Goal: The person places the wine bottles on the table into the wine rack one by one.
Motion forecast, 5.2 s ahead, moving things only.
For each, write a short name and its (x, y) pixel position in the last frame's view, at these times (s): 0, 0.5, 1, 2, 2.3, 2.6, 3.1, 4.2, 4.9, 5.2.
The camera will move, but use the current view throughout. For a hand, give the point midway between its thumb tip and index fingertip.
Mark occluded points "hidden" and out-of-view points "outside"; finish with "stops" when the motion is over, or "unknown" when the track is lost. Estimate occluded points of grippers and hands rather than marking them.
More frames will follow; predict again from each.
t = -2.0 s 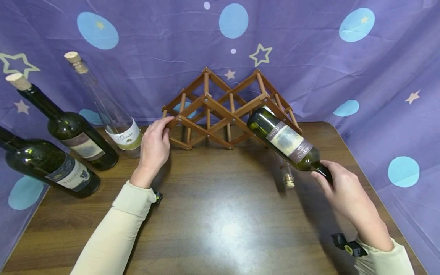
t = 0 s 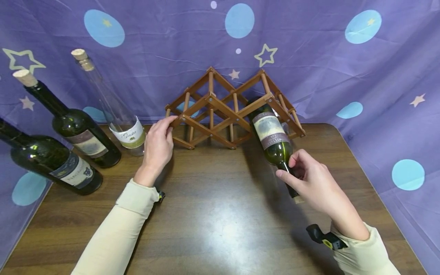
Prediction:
green wine bottle with purple and cream label: (273, 137) (269, 133) (266, 129) (263, 121) stops
right hand: (279, 170) (273, 163) (266, 156) (262, 143) (261, 141) (260, 138) (261, 137) (276, 140) (284, 144) (288, 145)

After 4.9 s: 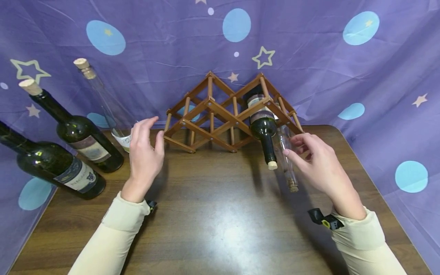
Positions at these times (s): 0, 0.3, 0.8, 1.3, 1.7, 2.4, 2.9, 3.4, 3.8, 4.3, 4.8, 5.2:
clear bottle with white and yellow-green label: (120, 122) (120, 122) (120, 122) (120, 122) (119, 121) (121, 122) (119, 121) (116, 120) (121, 120) (136, 129) (156, 134) (176, 139)
left hand: (154, 124) (141, 123) (118, 121) (114, 122) (118, 124) (120, 125) (120, 124) (122, 126) (130, 128) (149, 135) (162, 138) (176, 143)
right hand: (283, 147) (287, 147) (293, 149) (297, 149) (296, 149) (298, 147) (299, 144) (297, 139) (290, 138) (275, 138) (256, 143) (240, 150)

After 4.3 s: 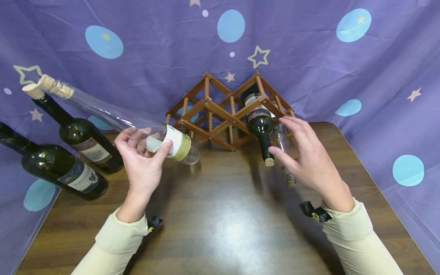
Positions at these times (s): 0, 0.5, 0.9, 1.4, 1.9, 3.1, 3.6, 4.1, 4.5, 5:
clear bottle with white and yellow-green label: (135, 129) (154, 134) (173, 138) (182, 143) (188, 147) (205, 134) (216, 129) (219, 131) (215, 137) (212, 142)
left hand: (147, 135) (160, 138) (174, 142) (182, 146) (186, 149) (190, 149) (178, 150) (177, 139) (180, 139) (183, 145)
right hand: (270, 135) (252, 141) (236, 148) (224, 154) (223, 154) (247, 134) (260, 129) (264, 129) (259, 132) (257, 134)

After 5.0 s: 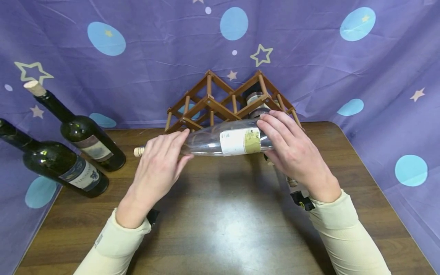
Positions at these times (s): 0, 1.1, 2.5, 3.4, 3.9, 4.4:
clear bottle with white and yellow-green label: (215, 141) (205, 143) (200, 162) (215, 169) (220, 168) (226, 168)
left hand: (186, 144) (174, 153) (175, 179) (195, 192) (204, 191) (213, 193)
right hand: (260, 134) (266, 127) (289, 124) stops

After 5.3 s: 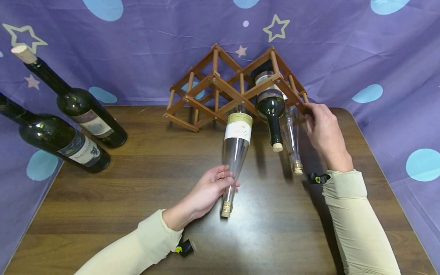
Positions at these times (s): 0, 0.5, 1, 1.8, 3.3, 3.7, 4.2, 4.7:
clear bottle with white and yellow-green label: (236, 147) (239, 135) (239, 129) (240, 121) (236, 119) stops
left hand: (226, 173) (233, 163) (235, 155) (237, 145) (236, 140) (230, 136) (217, 131) (203, 130)

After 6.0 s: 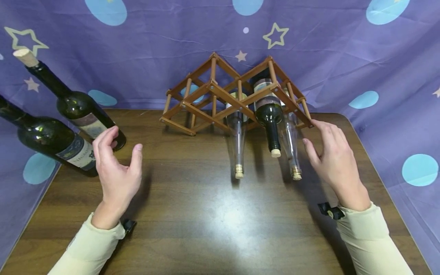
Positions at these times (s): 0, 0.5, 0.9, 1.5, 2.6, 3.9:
dark green wine bottle with blue-grey label: (55, 138) (55, 138) (55, 138) (55, 139) (75, 137) (134, 112)
left hand: (123, 135) (65, 146) (43, 144) (56, 140) (78, 139) (140, 116)
right hand: (304, 130) (307, 136) (307, 137) (308, 137) (310, 134) (304, 119)

